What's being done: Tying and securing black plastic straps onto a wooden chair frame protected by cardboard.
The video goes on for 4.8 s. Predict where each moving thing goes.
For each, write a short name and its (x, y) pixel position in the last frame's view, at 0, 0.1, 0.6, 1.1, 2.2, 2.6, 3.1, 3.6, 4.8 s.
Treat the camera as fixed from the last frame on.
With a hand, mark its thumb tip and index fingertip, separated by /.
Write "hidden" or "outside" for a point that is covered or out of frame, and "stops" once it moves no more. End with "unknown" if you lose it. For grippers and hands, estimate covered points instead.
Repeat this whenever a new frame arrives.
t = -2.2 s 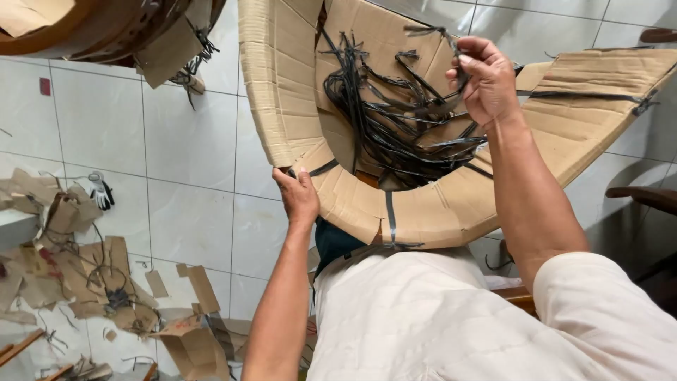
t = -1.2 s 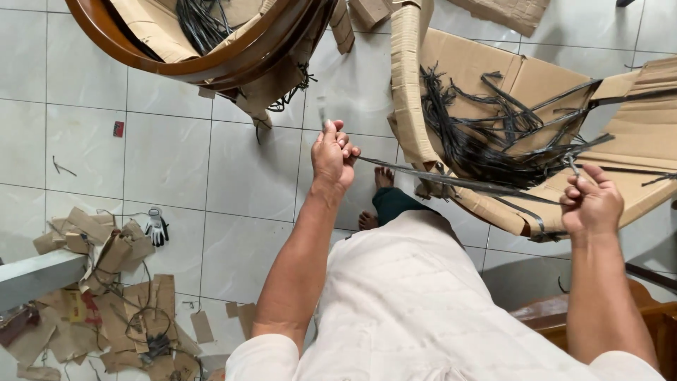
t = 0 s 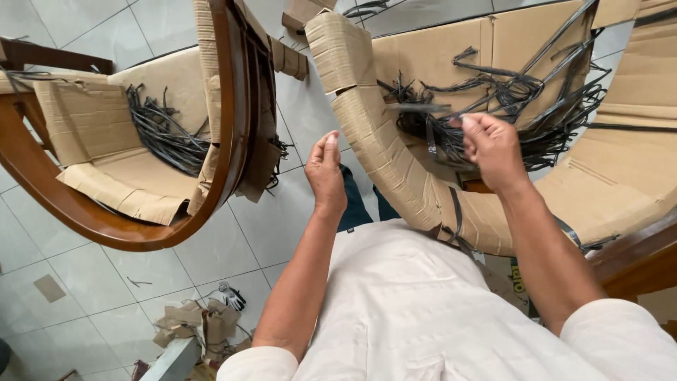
black plastic strap: (444, 132) (465, 92) (402, 106) (390, 94) (308, 54) (315, 55) (322, 56) (328, 61) (319, 57)
left hand: (332, 142)/(333, 133) (322, 140)/(325, 133) (351, 120)/(354, 129) (346, 120)/(342, 118) (302, 50)/(308, 57) (324, 72)/(328, 61) (335, 60)/(337, 59) (335, 65)/(339, 73) (323, 46)/(320, 70)
right hand: (467, 120)/(456, 121) (482, 99)/(473, 96) (393, 85)/(390, 84) (377, 75)/(372, 85) (346, 58)/(354, 68) (309, 70)/(310, 75) (336, 47)/(340, 56) (337, 44)/(341, 60) (322, 67)/(321, 56)

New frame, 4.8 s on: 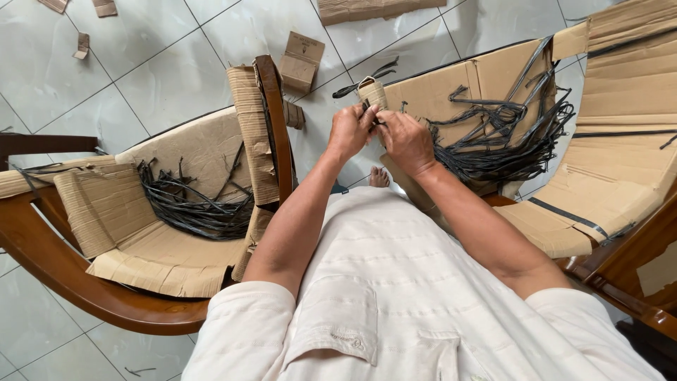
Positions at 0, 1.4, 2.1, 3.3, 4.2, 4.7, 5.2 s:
left hand: (375, 107)/(372, 127) (356, 131)/(358, 140) (385, 124)/(387, 121) (374, 127)/(366, 98) (373, 121)/(372, 116) (376, 127)/(371, 126) (389, 137)/(385, 120)
right hand: (379, 126)/(379, 117) (401, 109)/(400, 115) (402, 88)/(385, 99) (381, 114)/(384, 109) (382, 118)/(378, 123) (381, 119)/(379, 119) (411, 131)/(407, 128)

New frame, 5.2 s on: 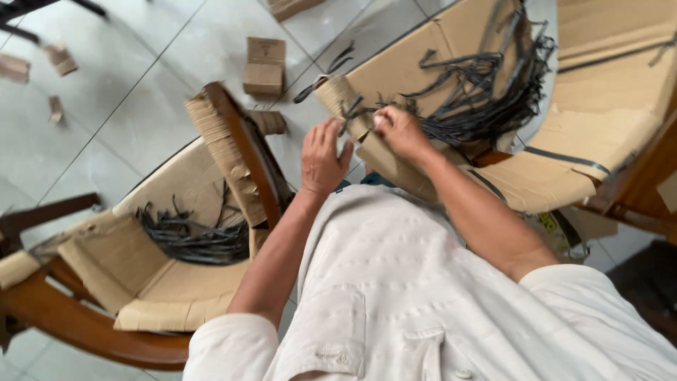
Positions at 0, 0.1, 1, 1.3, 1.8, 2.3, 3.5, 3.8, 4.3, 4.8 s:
black plastic strap: hidden hidden (455, 53) (442, 49) (433, 132) (392, 176) (583, 164) (457, 167) (475, 158) (397, 140)
left hand: (352, 137)/(343, 121) (392, 140)/(390, 128) (416, 123)/(406, 119) (415, 124)/(408, 120) (422, 136)/(421, 119) (404, 163)/(420, 181) (360, 164)/(360, 157) (448, 160)/(451, 156) (339, 160)/(349, 163) (363, 161)/(365, 164)
right hand: (377, 121)/(374, 117) (385, 137)/(380, 134) (416, 78)/(417, 60) (411, 61)/(413, 58) (432, 165)/(421, 176) (417, 175)/(418, 169) outside (459, 173)/(455, 159) (463, 126)/(456, 125) (395, 139)/(390, 140)

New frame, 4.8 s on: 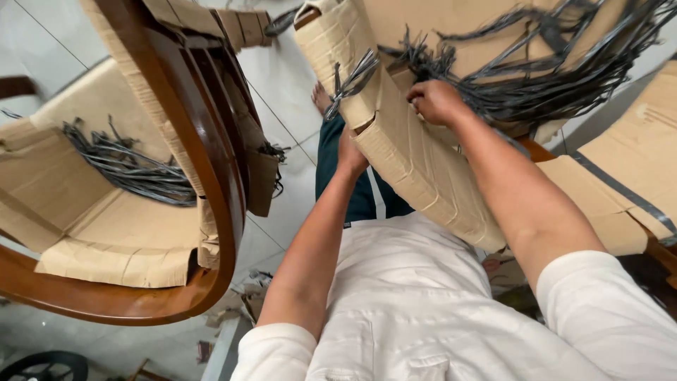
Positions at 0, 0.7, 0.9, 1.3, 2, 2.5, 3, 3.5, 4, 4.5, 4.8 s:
black plastic strap: (418, 106) (438, 110) (366, 166) (413, 179) (416, 190) (404, 184) (407, 171) (394, 177) (387, 177) (396, 184) (398, 190)
left hand: (365, 128)/(367, 130) (346, 148)/(342, 169) (346, 181)/(346, 196) (420, 204)/(424, 192) (411, 184)/(415, 179) (404, 173)/(409, 164) (391, 160)/(392, 152) (388, 160)/(395, 167) (382, 144)/(386, 165) (377, 159)/(373, 130) (407, 181)/(387, 177)
right hand: (415, 101)/(408, 100) (454, 101)/(455, 115) (482, 131)/(475, 141) (472, 182)/(467, 181) (432, 194)/(418, 176) (425, 175)/(422, 181) (440, 155)/(432, 158) (408, 186)/(400, 179) (397, 186)/(392, 177) (401, 171)/(394, 170) (391, 203)/(387, 212)

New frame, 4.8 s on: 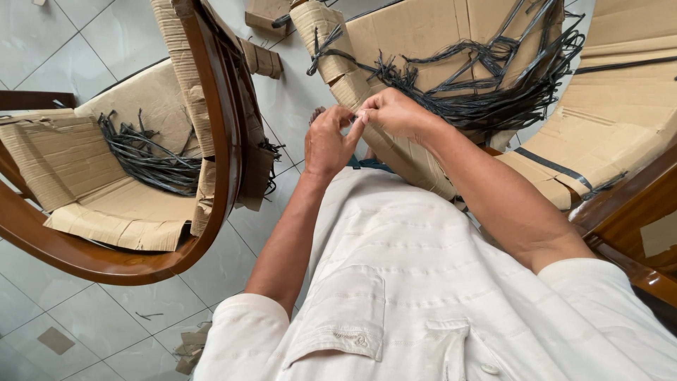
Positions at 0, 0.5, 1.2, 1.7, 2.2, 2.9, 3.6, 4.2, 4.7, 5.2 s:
black plastic strap: (357, 116) (355, 116) (356, 116) (361, 111) (364, 104) (358, 105) (355, 98) (355, 102) (361, 107) (364, 110)
left hand: (366, 120)/(352, 120) (357, 123)/(349, 123) (357, 108)/(367, 126) (342, 119)/(344, 132) (365, 105)/(365, 98) (365, 105)/(366, 103) (354, 107)/(338, 86) (356, 117)/(339, 79) (353, 111)/(346, 81) (358, 117)/(355, 114)
right hand: (351, 125)/(349, 136) (358, 115)/(356, 121) (356, 111)/(356, 114) (379, 93)/(378, 102) (371, 99)/(373, 110) (360, 95)/(358, 100) (359, 101)/(361, 102) (363, 103)/(355, 103) (364, 105)/(368, 110) (366, 110)/(363, 111)

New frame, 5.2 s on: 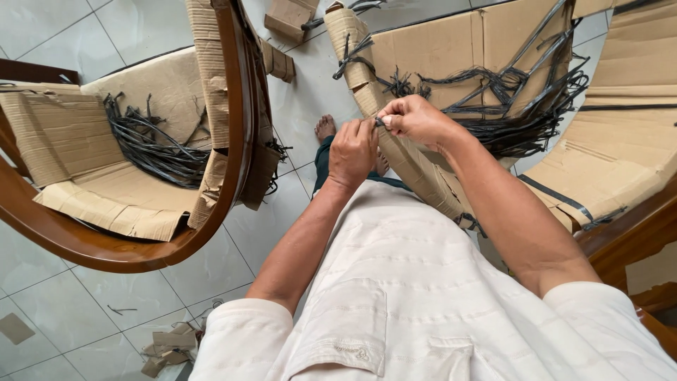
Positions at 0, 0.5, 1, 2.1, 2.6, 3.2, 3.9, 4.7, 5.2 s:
black plastic strap: hidden hidden hidden hidden hidden (464, 130) (550, 90) (544, 166) (590, 204)
left hand: (376, 128)/(373, 124) (364, 131)/(361, 134) (335, 205)/(326, 203) (417, 163)/(414, 160) (435, 138)/(426, 146) (429, 129)/(419, 141) (433, 134)/(423, 143) (424, 187)/(417, 202) (411, 173)/(414, 169)
right hand: (383, 122)/(380, 123) (389, 106)/(382, 105) (402, 135)/(396, 123) (418, 160)/(409, 155) (474, 146)/(469, 143) (442, 138)/(446, 136) (554, 92)/(538, 100) outside (670, 106)/(647, 123)

